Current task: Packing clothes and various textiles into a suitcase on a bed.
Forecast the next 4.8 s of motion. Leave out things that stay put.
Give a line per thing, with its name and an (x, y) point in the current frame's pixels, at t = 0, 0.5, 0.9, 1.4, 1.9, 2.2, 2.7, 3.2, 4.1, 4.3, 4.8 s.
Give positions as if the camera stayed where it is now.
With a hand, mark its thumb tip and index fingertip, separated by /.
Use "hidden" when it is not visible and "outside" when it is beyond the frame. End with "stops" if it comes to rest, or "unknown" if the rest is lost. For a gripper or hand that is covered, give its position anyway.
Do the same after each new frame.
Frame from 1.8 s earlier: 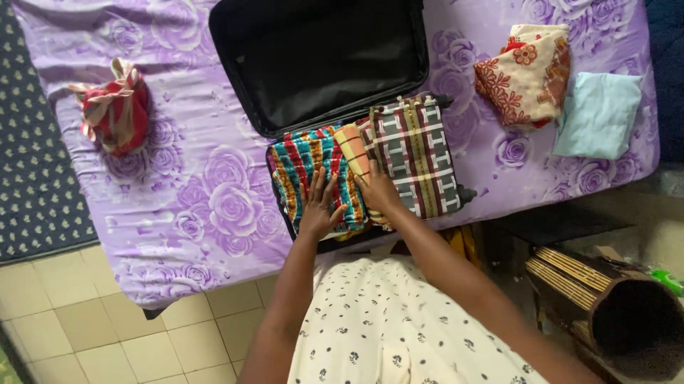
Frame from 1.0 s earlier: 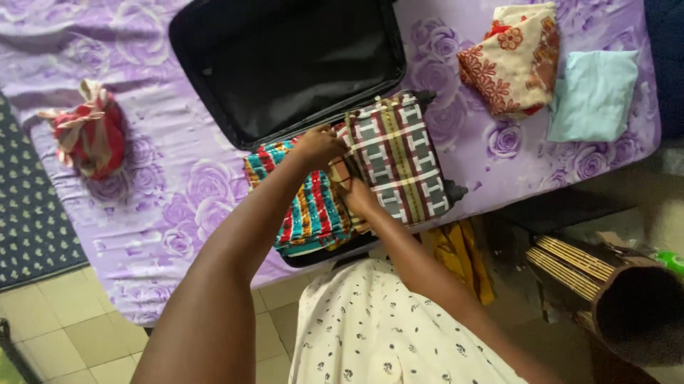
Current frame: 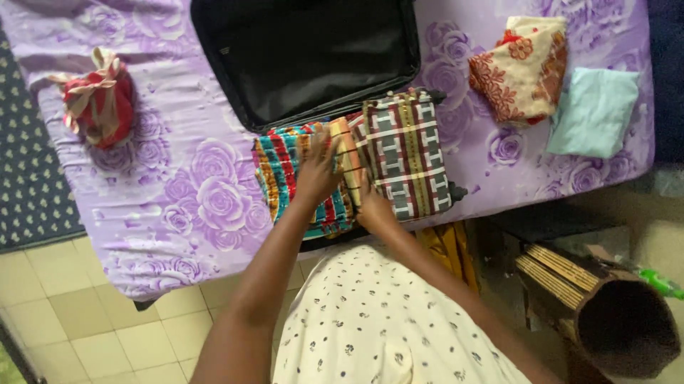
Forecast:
light blue folded cloth: (594, 112) (594, 112) (594, 112) (594, 112) (594, 112) (587, 117) outside (562, 160) (330, 199) (323, 175) (326, 231)
left hand: (337, 169)/(340, 139) (320, 171)/(277, 148) (317, 178)/(284, 158) (319, 199)/(291, 182) (421, 204)/(400, 186) (409, 217)/(402, 209) (448, 208)/(438, 203) (538, 257)/(500, 198) (273, 236)/(284, 225) (286, 240)/(283, 213) (294, 270)/(287, 246)
right hand: (364, 206)/(369, 170) (372, 189)/(385, 145) (379, 187)/(392, 152) (510, 150)/(520, 139) (597, 106)/(593, 106) (601, 137)/(582, 132) outside (620, 236)/(600, 193) (366, 235)/(368, 204) (356, 209)/(357, 190) (365, 236)/(361, 221)

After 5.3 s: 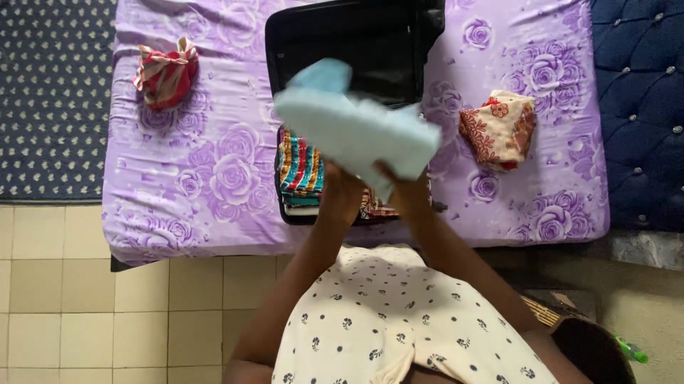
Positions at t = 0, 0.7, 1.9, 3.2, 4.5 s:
light blue folded cloth: (358, 128) (375, 156) (361, 241) (339, 251) (318, 215)
left hand: (329, 162)/(336, 139) (349, 170)/(342, 157) (376, 189)/(378, 191) (338, 234)/(340, 242) (294, 236)/(289, 227)
right hand: (409, 167)/(395, 161) (411, 172)/(398, 161) (391, 252)/(381, 237) (354, 270)/(340, 228) (336, 230)/(327, 223)

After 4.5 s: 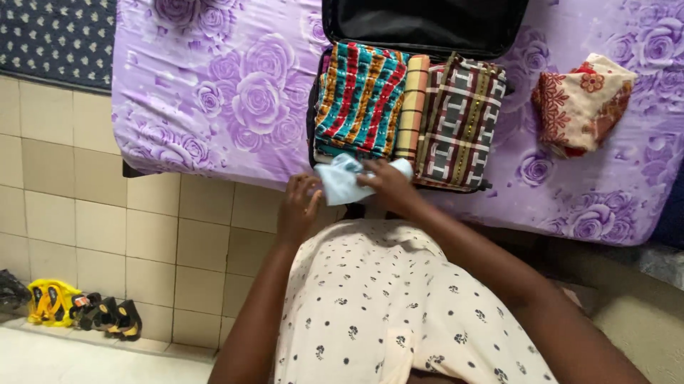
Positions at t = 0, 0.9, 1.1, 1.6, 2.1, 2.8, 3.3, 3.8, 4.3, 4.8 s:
cream cloth with red floral print: (581, 109) (581, 109) (581, 109) (581, 109) (581, 109) (581, 109) (581, 109) (587, 118) (591, 125) (511, 171)
left hand: (322, 194)/(320, 183) (332, 175)/(332, 176) (330, 180)/(329, 182) (351, 187)/(348, 189) (354, 184)/(355, 177) (379, 193)/(387, 182) (382, 198)/(371, 189) (399, 214)/(385, 210) (477, 198)/(466, 196) (494, 172)/(473, 143)
right hand: (368, 191)/(361, 183) (364, 188)/(349, 175) (355, 187)/(346, 175) (380, 194)/(373, 185) (372, 183)/(373, 175) (379, 200)/(387, 194) (577, 182)/(552, 175) (581, 135)/(616, 134) (569, 139)/(574, 135) (495, 199)/(490, 167)

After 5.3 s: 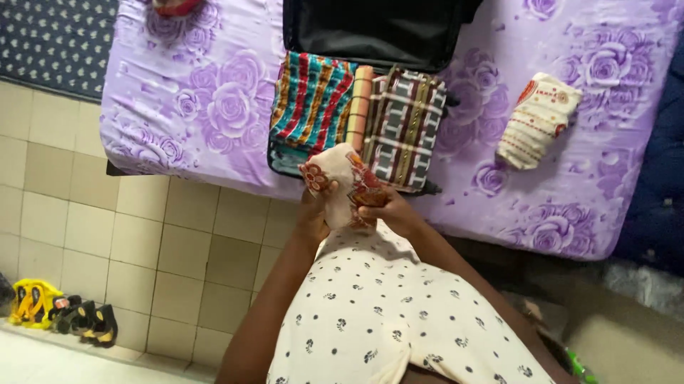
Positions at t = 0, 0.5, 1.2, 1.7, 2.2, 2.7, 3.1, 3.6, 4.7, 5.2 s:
cream cloth with red floral print: (344, 187) (286, 215) (357, 176) (387, 131) (372, 141) (380, 133) (389, 126) (393, 126) hidden (367, 88)
white cloth with red and gold dotted stripes: (538, 121) (538, 121) (538, 121) (538, 121) (538, 121) (538, 121) (534, 150) (531, 141) (388, 142) (376, 142)
left hand: (318, 198)/(322, 180) (285, 206)/(287, 191) (336, 146)/(342, 143) (397, 84)/(385, 60) (398, 157)/(407, 133) (411, 166)/(414, 129) (403, 151)/(401, 119) (412, 147)/(404, 111) (370, 152)/(355, 132) (363, 145)/(366, 133)
right hand: (362, 211)/(363, 182) (299, 243)/(293, 237) (373, 190)/(367, 171) (387, 161)/(398, 144) (372, 172)/(383, 162) (482, 180)/(489, 180) (530, 171)/(547, 182) (521, 155)/(523, 152) (386, 161)/(408, 148) (397, 152)/(404, 148)

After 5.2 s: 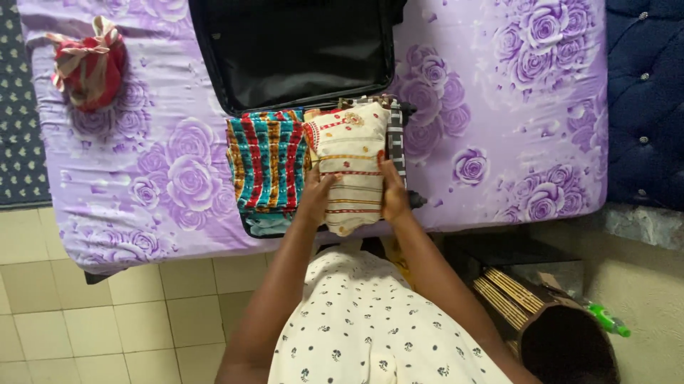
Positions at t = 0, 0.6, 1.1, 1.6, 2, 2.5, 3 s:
white cloth with red and gold dotted stripes: (349, 166) (311, 168) (322, 160) (317, 165) (312, 156) (303, 149) (313, 169)
left hand: (337, 174)/(335, 159) (269, 175)/(265, 165) (283, 159)/(269, 152) (319, 152)/(307, 120) (304, 143)/(285, 126) (321, 173)/(306, 137) (320, 226)/(320, 175)
right hand: (373, 168)/(378, 156) (355, 164)/(360, 158) (369, 153)/(378, 143) (315, 155)/(323, 119) (319, 152)/(328, 122) (318, 147)/(326, 121) (342, 193)/(348, 149)

